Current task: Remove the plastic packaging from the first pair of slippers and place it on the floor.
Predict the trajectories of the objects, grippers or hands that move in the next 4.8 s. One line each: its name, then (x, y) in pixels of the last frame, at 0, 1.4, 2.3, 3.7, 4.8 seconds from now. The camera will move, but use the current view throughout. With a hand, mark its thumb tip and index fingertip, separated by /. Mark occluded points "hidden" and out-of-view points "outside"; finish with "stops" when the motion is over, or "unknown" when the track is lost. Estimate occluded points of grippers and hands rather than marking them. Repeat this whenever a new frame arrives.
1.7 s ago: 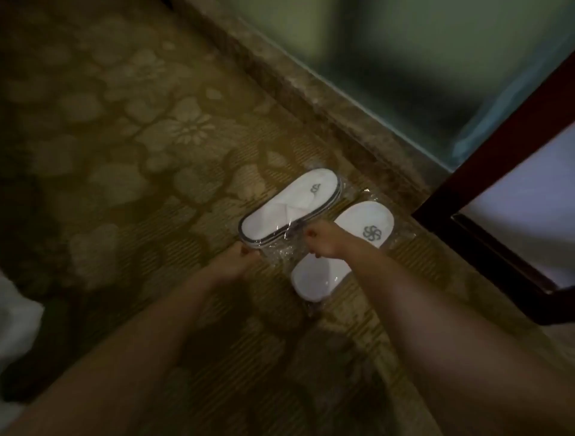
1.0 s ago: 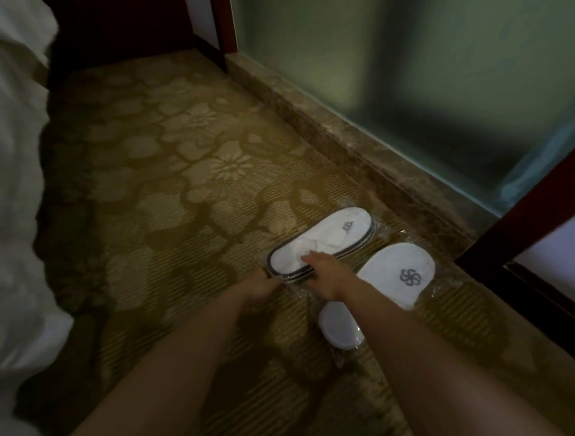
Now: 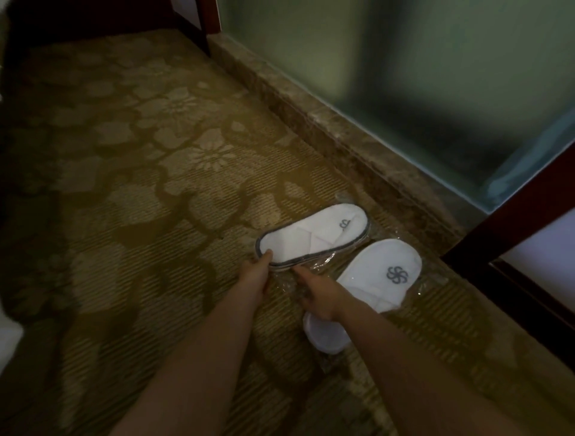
white slipper with dark trim: (313, 235) (308, 181) (193, 158) (214, 167) (215, 174)
clear plastic slipper bag: (312, 241) (307, 188) (189, 169) (209, 179) (215, 184)
left hand: (272, 249)/(264, 259) (205, 177)/(214, 192) (241, 170)/(236, 190) (251, 186)/(236, 197) (234, 182)/(234, 198)
right hand: (297, 297)/(292, 262) (403, 197)/(402, 201) (288, 193)/(315, 156) (348, 168)/(344, 191) (360, 165)/(359, 165)

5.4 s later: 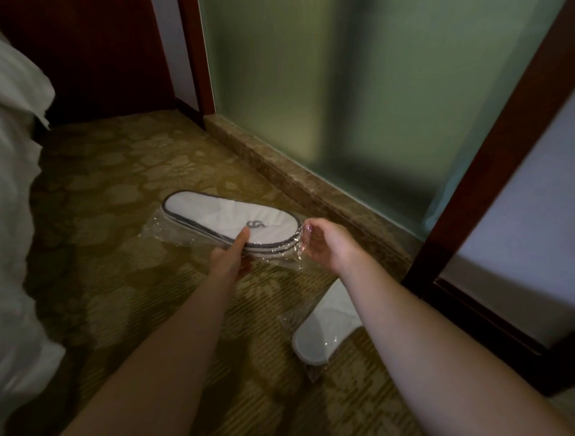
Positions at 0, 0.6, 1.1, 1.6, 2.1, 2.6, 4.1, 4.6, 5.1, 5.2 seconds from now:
white slipper with dark trim: (232, 220) (233, 215) (235, 211) (244, 220) (273, 220) (319, 240) (354, 234) (358, 255) (344, 266) (338, 265)
white slipper with dark trim: hidden hidden hidden hidden hidden hidden (349, 253) (352, 274) (340, 286) (336, 287)
clear plastic slipper bag: (227, 227) (226, 223) (225, 219) (227, 224) (249, 226) (295, 240) (264, 256) (283, 266) (289, 263) (289, 263)
left hand: (248, 229)/(243, 239) (243, 223)/(239, 233) (238, 216)/(230, 228) (221, 220)/(207, 234) (226, 223)/(224, 232) (226, 234)/(228, 244) (236, 270)/(235, 269) (261, 277)/(267, 276) (261, 259)/(248, 267) (273, 259)/(260, 262)
right hand: (302, 226)/(300, 225) (304, 210)/(278, 230) (308, 206)/(287, 223) (303, 217)/(306, 223) (325, 219)/(330, 220) (375, 226)/(377, 231) (402, 249)/(403, 261) (408, 269)/(409, 279) (398, 266)/(401, 273) (392, 260)/(394, 266)

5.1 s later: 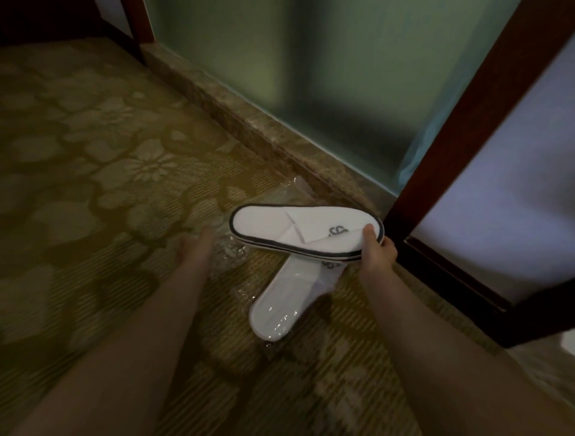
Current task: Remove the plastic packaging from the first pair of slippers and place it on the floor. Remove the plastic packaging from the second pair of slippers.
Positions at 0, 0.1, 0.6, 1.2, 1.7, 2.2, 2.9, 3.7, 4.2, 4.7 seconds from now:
white slipper with dark trim: (305, 230) (299, 231) (221, 305) (172, 296) (146, 303) outside outside outside stops
white slipper with dark trim: (303, 252) (298, 253) (260, 256) (206, 259) (184, 243) (136, 302) (149, 312) (156, 313) (72, 341) (72, 341)
left hand: (208, 225)/(196, 235) (222, 225)/(209, 228) (253, 217)/(261, 228) (206, 206)/(216, 219) (132, 214)/(137, 224) (79, 280)/(89, 283) (96, 296)/(102, 293) (120, 305)/(111, 293) (211, 247)/(202, 250) (299, 231)/(275, 231)
right hand: (368, 227)/(371, 234) (361, 221)/(363, 227) (299, 199)/(306, 197) (270, 183)/(278, 186) (260, 224)/(266, 216) (177, 324)/(177, 315) (193, 354)/(198, 351) (182, 345)/(188, 328) (257, 280)/(263, 278) (332, 259)/(334, 261)

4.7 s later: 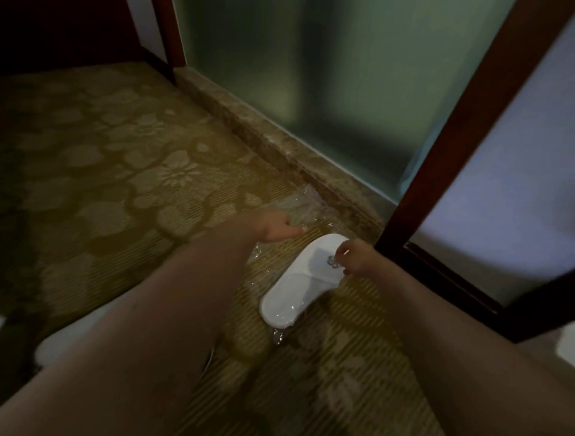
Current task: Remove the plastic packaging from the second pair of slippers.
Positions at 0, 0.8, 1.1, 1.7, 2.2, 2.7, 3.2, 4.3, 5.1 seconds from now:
all-white slipper with flower logo: (305, 280) (312, 280) (319, 282) (326, 268) (271, 255) (227, 264) (202, 285) (204, 294) (197, 302)
clear plastic slipper bag: (303, 281) (311, 281) (318, 283) (326, 270) (269, 255) (225, 264) (201, 288) (205, 294) (197, 301)
left hand: (306, 228)/(286, 229) (307, 287)/(291, 266) (313, 277)/(303, 274) (309, 255)/(307, 262) (258, 208)/(245, 216) (201, 187)/(197, 202) (202, 197)/(197, 213) (231, 215)/(228, 223) (238, 227)/(234, 230)
right hand: (334, 256)/(336, 259) (334, 297)/(351, 265) (325, 280)/(348, 259) (338, 263)/(345, 267) (290, 260)/(287, 252) (269, 207)/(282, 184) (269, 212)/(268, 196) (298, 202)/(297, 208) (270, 216)/(269, 216)

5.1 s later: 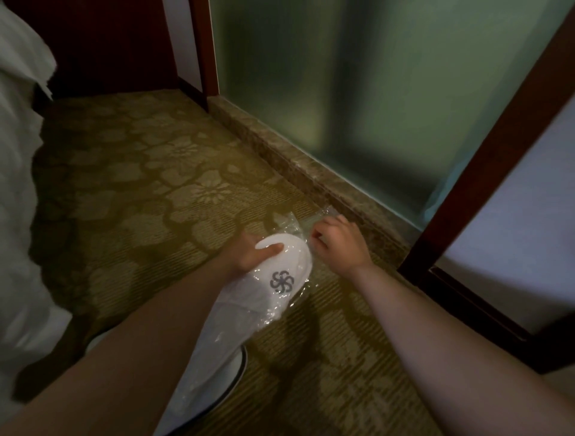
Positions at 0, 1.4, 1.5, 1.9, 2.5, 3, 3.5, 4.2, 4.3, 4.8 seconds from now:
all-white slipper with flower logo: (243, 310) (249, 309) (247, 307) (248, 311) (257, 305) (277, 274) (284, 218) (289, 217) (295, 216) (312, 229)
clear plastic slipper bag: (246, 308) (265, 310) (264, 308) (260, 313) (268, 311) (281, 280) (291, 221) (286, 217) (287, 217) (282, 226)
left hand: (282, 243)/(274, 245) (286, 247)/(273, 266) (284, 244)/(272, 258) (287, 249)/(270, 269) (289, 242)/(278, 263) (273, 246)/(257, 250) (272, 217)/(266, 226) (223, 212)/(224, 220) (225, 213)/(228, 218) (223, 229)/(225, 229)
right hand: (312, 234)/(310, 235) (317, 249)/(314, 256) (321, 242)/(317, 246) (321, 262)/(313, 257) (304, 258)/(303, 263) (333, 235)/(331, 241) (346, 228)/(343, 233) (353, 224)/(349, 231) (359, 220)/(357, 230) (371, 225)/(367, 234)

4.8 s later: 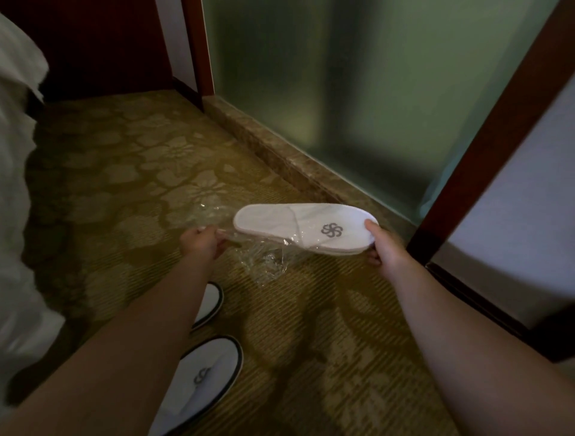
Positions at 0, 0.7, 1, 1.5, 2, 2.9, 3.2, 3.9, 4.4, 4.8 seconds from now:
all-white slipper with flower logo: (305, 227) (365, 233) (386, 223) (384, 213) (395, 218) (395, 236) (392, 236) (319, 279) (280, 259) (270, 274)
all-white slipper with flower logo: hidden hidden hidden hidden hidden hidden hidden hidden (260, 311) (254, 324)
clear plastic slipper bag: (265, 225) (254, 224) (272, 231) (338, 222) (357, 228) (391, 272) stops
left hand: (216, 229)/(218, 229) (200, 230)/(200, 231) (218, 230)/(217, 233) (278, 233)/(287, 233) (303, 238)/(300, 236) (340, 302)/(355, 322) (348, 283)/(360, 315) (329, 251)/(317, 259) (261, 217)/(261, 235) (248, 235)/(247, 244)
right hand: (364, 222)/(361, 231) (426, 234)/(422, 251) (433, 238)/(435, 253) (424, 237)/(429, 246) (437, 242)/(439, 248) (427, 255)/(432, 262) (432, 251)/(439, 256) (371, 210)/(374, 226) (295, 217)/(304, 220) (289, 235)/(281, 238)

